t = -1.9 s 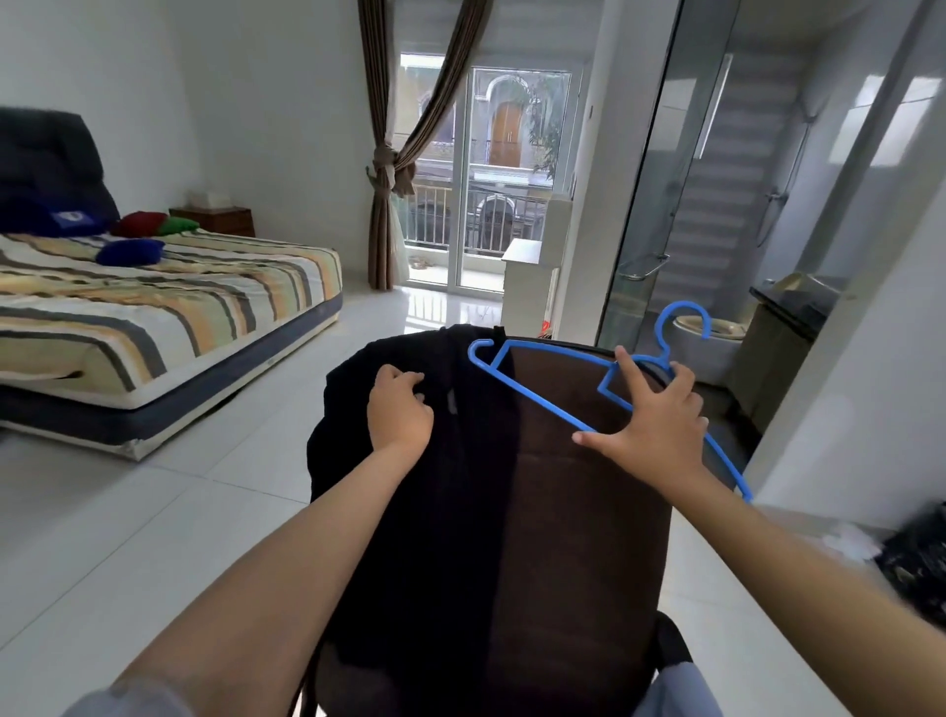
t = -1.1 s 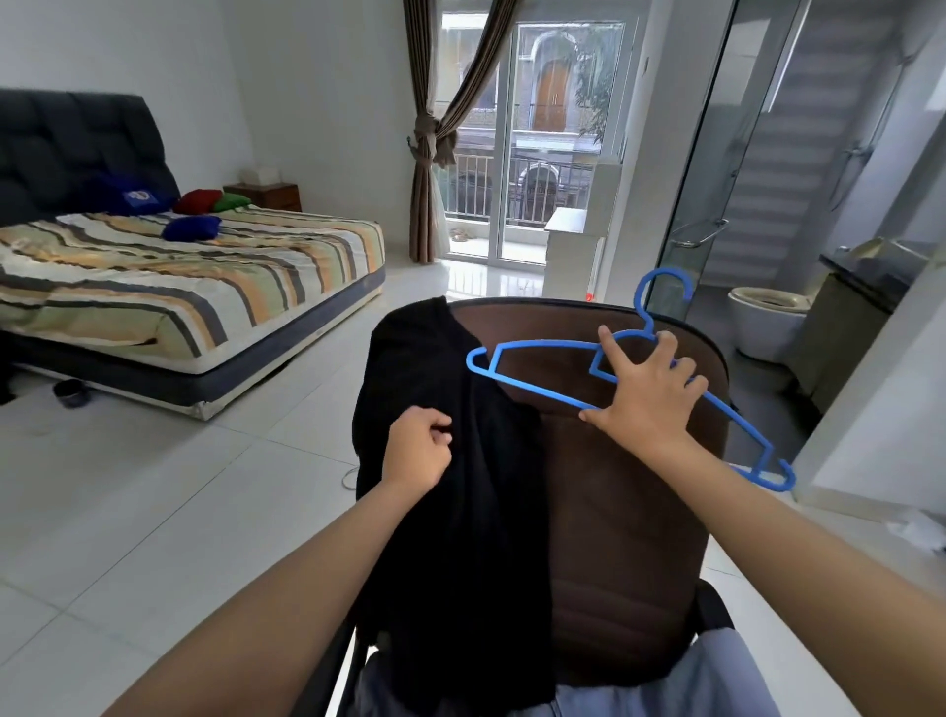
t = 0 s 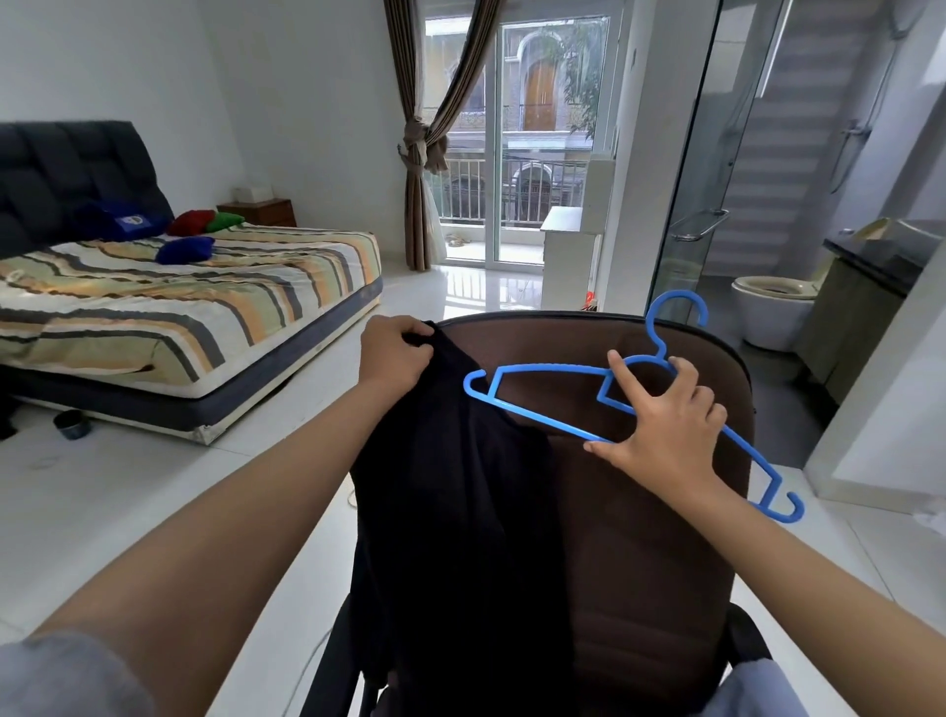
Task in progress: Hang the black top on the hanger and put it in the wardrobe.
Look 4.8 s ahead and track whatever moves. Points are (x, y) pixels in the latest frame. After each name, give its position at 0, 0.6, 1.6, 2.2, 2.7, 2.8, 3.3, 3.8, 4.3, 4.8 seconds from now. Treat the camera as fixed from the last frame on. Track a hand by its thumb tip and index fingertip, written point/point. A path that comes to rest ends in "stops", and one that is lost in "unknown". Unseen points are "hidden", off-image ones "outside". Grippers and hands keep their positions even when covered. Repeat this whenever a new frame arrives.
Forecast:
black top: (461, 540) (459, 558) (437, 618) (419, 662) (366, 661) (367, 671) (421, 710) outside outside outside
blue plastic hanger: (636, 402) (625, 391) (695, 247) (674, 232) (532, 190) (471, 222) (412, 209) (396, 173) (388, 158) (344, 265)
left hand: (426, 347)/(430, 334) (401, 360)/(425, 338) (447, 204)/(533, 177) (468, 215)/(508, 177) (314, 189)/(341, 152) (267, 210)/(281, 191) (211, 216)/(210, 208) (199, 200)/(178, 196) (194, 203)/(173, 177) (258, 234)/(235, 205)
right hand: (586, 448)/(620, 353) (565, 448)/(605, 345) (528, 360)/(632, 142) (566, 454)/(629, 312) (618, 571)/(644, 552) (669, 551)/(691, 529) outside/(897, 460) outside outside unknown

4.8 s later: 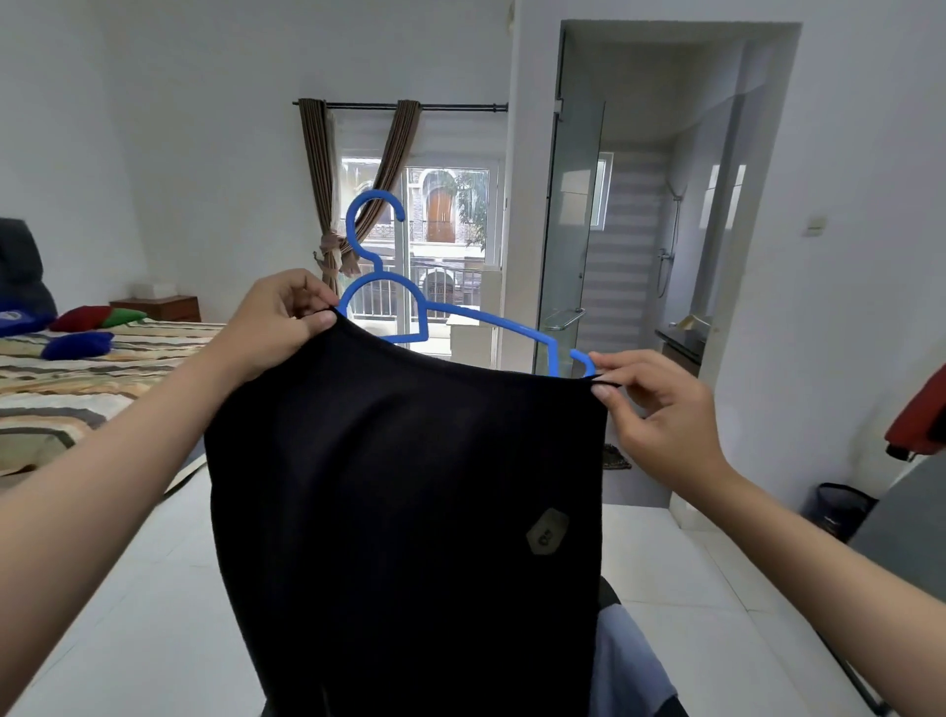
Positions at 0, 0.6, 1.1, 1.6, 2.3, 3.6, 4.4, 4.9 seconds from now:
black top: (411, 525) (385, 512) (376, 515) (389, 518) (383, 535) (422, 552) (466, 598) outside
blue plastic hanger: (384, 321) (379, 315) (361, 328) (370, 327) (356, 346) (424, 366) (522, 384) (811, 444)
left hand: (333, 315)/(338, 304) (321, 304)/(328, 296) (311, 315)/(316, 309) (319, 324)/(326, 312) (313, 334)/(322, 324) (368, 347)/(379, 340) (413, 375)/(422, 363) (533, 400)/(553, 389)
right hand: (596, 386)/(591, 372) (579, 401)/(575, 398) (562, 403)/(552, 390) (571, 406)/(567, 395) (562, 418)/(557, 413) (540, 409)/(530, 401) (581, 385)/(570, 376) outside/(936, 432)

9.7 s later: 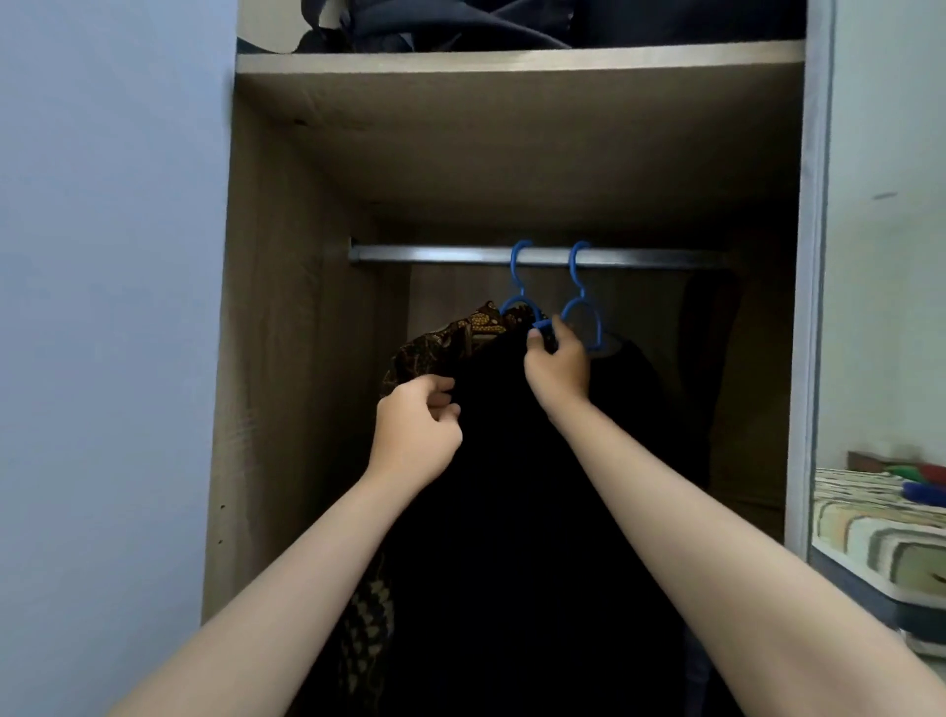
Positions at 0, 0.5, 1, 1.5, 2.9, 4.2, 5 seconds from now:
black top: (532, 547) (570, 596) (570, 596) (570, 596) hidden hidden hidden
blue plastic hanger: (579, 325) (606, 329) (606, 329) (606, 329) hidden hidden hidden
white wardrobe door: (106, 340) (106, 340) outside outside (413, 532) hidden hidden
left hand: (450, 402)/(454, 373) (218, 583)/(176, 476) unknown
right hand: (530, 326)/(548, 318) (327, 458)/(341, 370) unknown

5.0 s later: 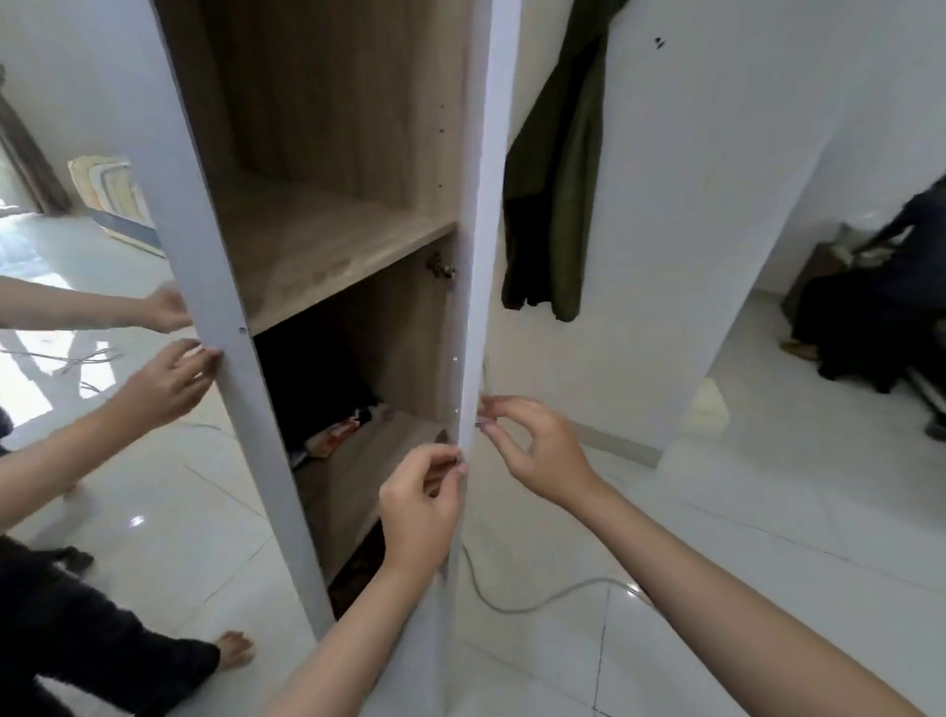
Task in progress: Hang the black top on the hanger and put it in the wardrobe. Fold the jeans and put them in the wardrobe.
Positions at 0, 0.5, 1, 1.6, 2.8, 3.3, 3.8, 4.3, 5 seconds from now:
white wardrobe door: (476, 310) (565, 274) (594, 206) (570, 184) (624, 501) hidden hidden hidden hidden
left hand: (461, 467)/(460, 457) (601, 416)/(601, 374) (652, 332)/(649, 252) (621, 299)/(626, 231) outside unknown
right hand: (486, 422)/(479, 408) (636, 359)/(676, 280) (697, 292)/(756, 192) (672, 249)/(732, 173) outside unknown

